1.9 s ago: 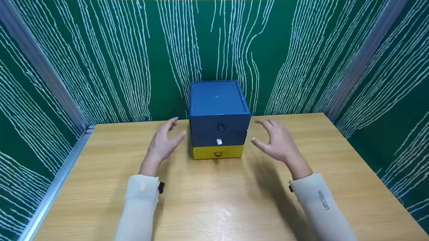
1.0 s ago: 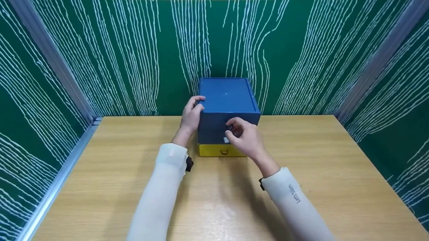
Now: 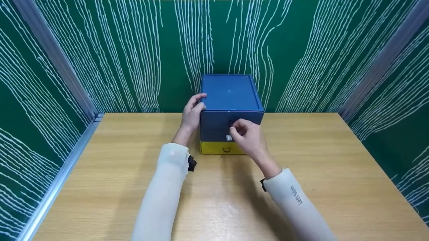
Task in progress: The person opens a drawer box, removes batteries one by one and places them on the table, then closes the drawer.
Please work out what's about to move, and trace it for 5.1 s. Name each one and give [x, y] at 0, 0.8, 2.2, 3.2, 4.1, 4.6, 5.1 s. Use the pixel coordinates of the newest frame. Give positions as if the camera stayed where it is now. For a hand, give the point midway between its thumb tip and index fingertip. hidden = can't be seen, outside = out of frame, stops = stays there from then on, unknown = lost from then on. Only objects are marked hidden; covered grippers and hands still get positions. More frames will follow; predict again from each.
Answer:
blue drawer with black loop handle: [231, 120] [232, 127] [234, 139] [234, 142] [235, 147] stops
right hand: [241, 127] [241, 136] [243, 153] [245, 157] [246, 162] [247, 160] [259, 143]

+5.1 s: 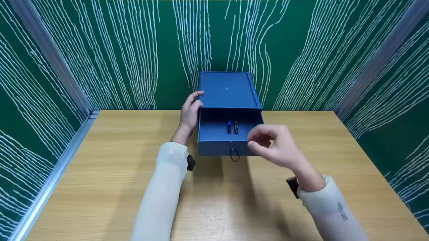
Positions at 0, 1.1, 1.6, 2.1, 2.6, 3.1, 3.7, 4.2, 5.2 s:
right hand: [257, 140] [243, 125] [241, 127] [242, 127] stops

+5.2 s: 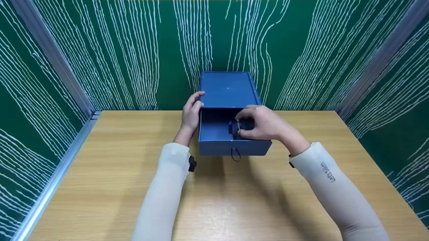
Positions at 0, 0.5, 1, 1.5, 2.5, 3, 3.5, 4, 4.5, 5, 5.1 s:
black and gold battery: [239, 125] [250, 118] [261, 118] [270, 119] [272, 127] [272, 131] [272, 134] [270, 138] hidden hidden hidden
right hand: [246, 125] [257, 118] [268, 118] [277, 119] [279, 126] [279, 130] [278, 134] [275, 137] [276, 140] stops

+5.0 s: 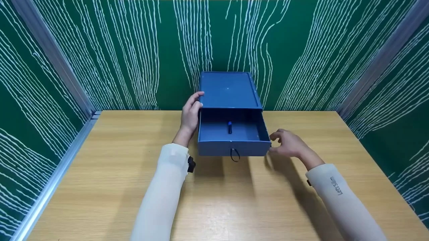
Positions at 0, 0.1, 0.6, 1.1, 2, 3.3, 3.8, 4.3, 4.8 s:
right hand: [277, 143] [276, 143] [277, 148] [279, 151] [278, 153] [281, 126] [279, 114] [260, 114] [244, 122]

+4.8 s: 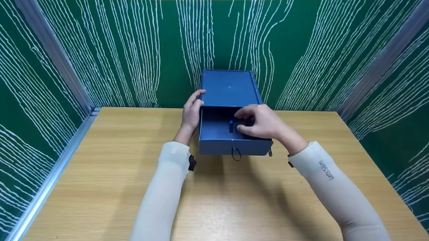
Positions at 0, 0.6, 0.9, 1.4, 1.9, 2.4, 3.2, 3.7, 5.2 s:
blue and black battery: [231, 127] [231, 127] [231, 127] [231, 125] [231, 125] [231, 126] [234, 126] [244, 119] [269, 116]
right hand: [246, 121] [241, 125] [240, 125] [239, 125] [239, 125] [239, 126] [243, 126] [252, 120] [276, 116]

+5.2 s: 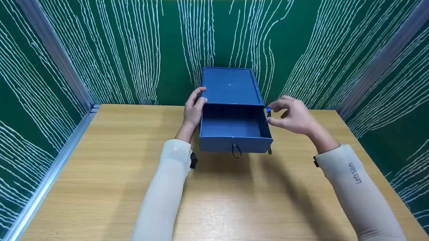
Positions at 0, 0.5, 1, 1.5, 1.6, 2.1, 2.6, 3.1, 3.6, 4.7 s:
right hand: [276, 113] [276, 120] [276, 130] [273, 133] [273, 134] [272, 137] [273, 141] stops

